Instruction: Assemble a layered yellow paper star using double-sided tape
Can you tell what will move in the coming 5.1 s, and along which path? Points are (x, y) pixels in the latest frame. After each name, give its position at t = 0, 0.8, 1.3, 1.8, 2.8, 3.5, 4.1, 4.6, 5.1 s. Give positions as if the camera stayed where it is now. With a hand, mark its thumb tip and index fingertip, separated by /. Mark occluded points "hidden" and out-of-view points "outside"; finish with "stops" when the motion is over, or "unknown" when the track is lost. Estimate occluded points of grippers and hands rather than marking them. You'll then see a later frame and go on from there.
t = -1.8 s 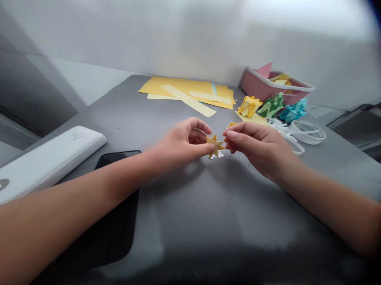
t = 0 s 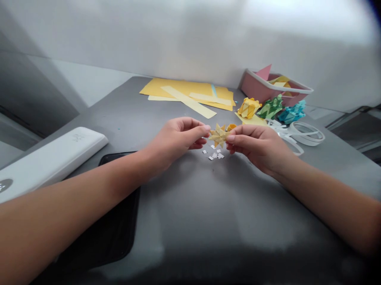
yellow paper star: (219, 135) (211, 130) (210, 160) (207, 166) (211, 156) (215, 160) stops
thin roll of double-sided tape: hidden hidden (191, 133) (191, 133) (191, 133) (193, 136) (209, 121) (210, 123) (222, 129)
left hand: (214, 126)/(209, 133) (206, 127)/(203, 132) (205, 154)/(202, 158) (202, 157)/(198, 162) (208, 152)/(207, 149) (202, 142)/(201, 138) (206, 136)/(201, 137) (221, 150)/(221, 154) (226, 155)/(224, 159)
right hand: (225, 138)/(228, 141) (227, 130)/(230, 134) (215, 153)/(213, 141) (214, 152)/(207, 153) (218, 145)/(219, 149) (220, 150)/(222, 153) (224, 141)/(222, 128) (229, 150)/(220, 143) (228, 152)/(230, 115)

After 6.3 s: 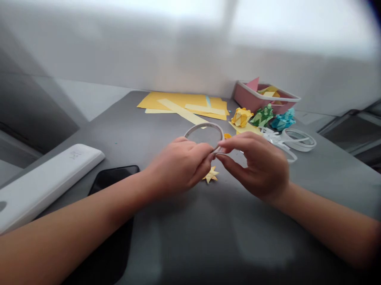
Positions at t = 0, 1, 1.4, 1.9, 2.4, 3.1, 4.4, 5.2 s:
thin roll of double-sided tape: (204, 139) (178, 142) (172, 143) stops
left hand: (212, 157)/(206, 165) (185, 149)/(188, 146) (211, 154)/(208, 156) (209, 157)/(208, 160) (212, 158)/(211, 160) (209, 160)/(217, 150) (199, 152)/(201, 145) (199, 153)/(201, 151)
right hand: (221, 156)/(218, 149) (226, 153)/(229, 121) (220, 158)/(216, 127) (216, 156)/(219, 158) (216, 159)/(218, 158) (214, 163)/(215, 164) (212, 167)/(213, 171) (212, 166)/(212, 169)

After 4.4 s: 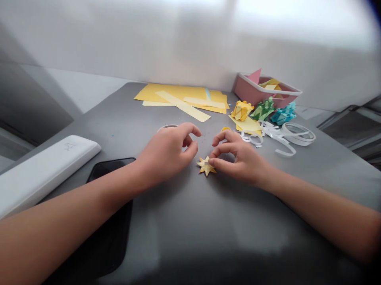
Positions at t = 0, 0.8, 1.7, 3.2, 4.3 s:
yellow paper star: (206, 165) (205, 162) (207, 163) (216, 148) (217, 149)
left hand: (198, 144)/(200, 137) (198, 145)/(200, 144) (206, 158)/(205, 151) (217, 150)/(210, 133) (214, 154)/(209, 132)
right hand: (211, 160)/(212, 164) (211, 158)/(211, 162) (211, 160)/(212, 163) (214, 149)/(223, 134) (219, 150)/(226, 136)

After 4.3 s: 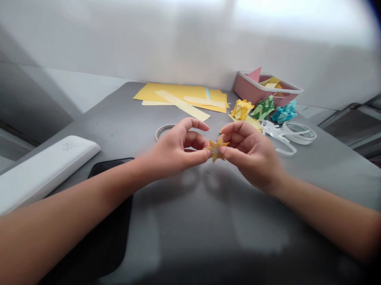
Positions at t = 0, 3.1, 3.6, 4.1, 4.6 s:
yellow paper star: (216, 149) (241, 124) (232, 124) (211, 118) (212, 135)
black smartphone: (96, 224) (121, 121) (120, 123) (96, 56) (96, 56)
left hand: (214, 153)/(208, 132) (111, 101)/(139, 116) (112, 113)/(138, 123) (174, 115)/(162, 108) (216, 127)/(206, 134)
right hand: (219, 149)/(225, 136) (242, 114)/(242, 113) (233, 123)/(231, 119) (210, 113)/(207, 112) (211, 128)/(211, 130)

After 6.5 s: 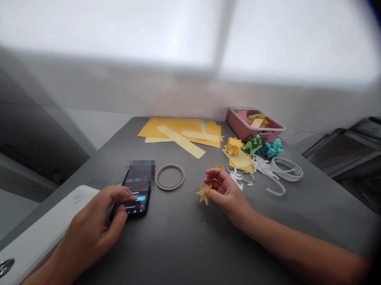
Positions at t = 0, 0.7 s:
left hand: (128, 208)/(129, 195) (165, 201)/(164, 196)

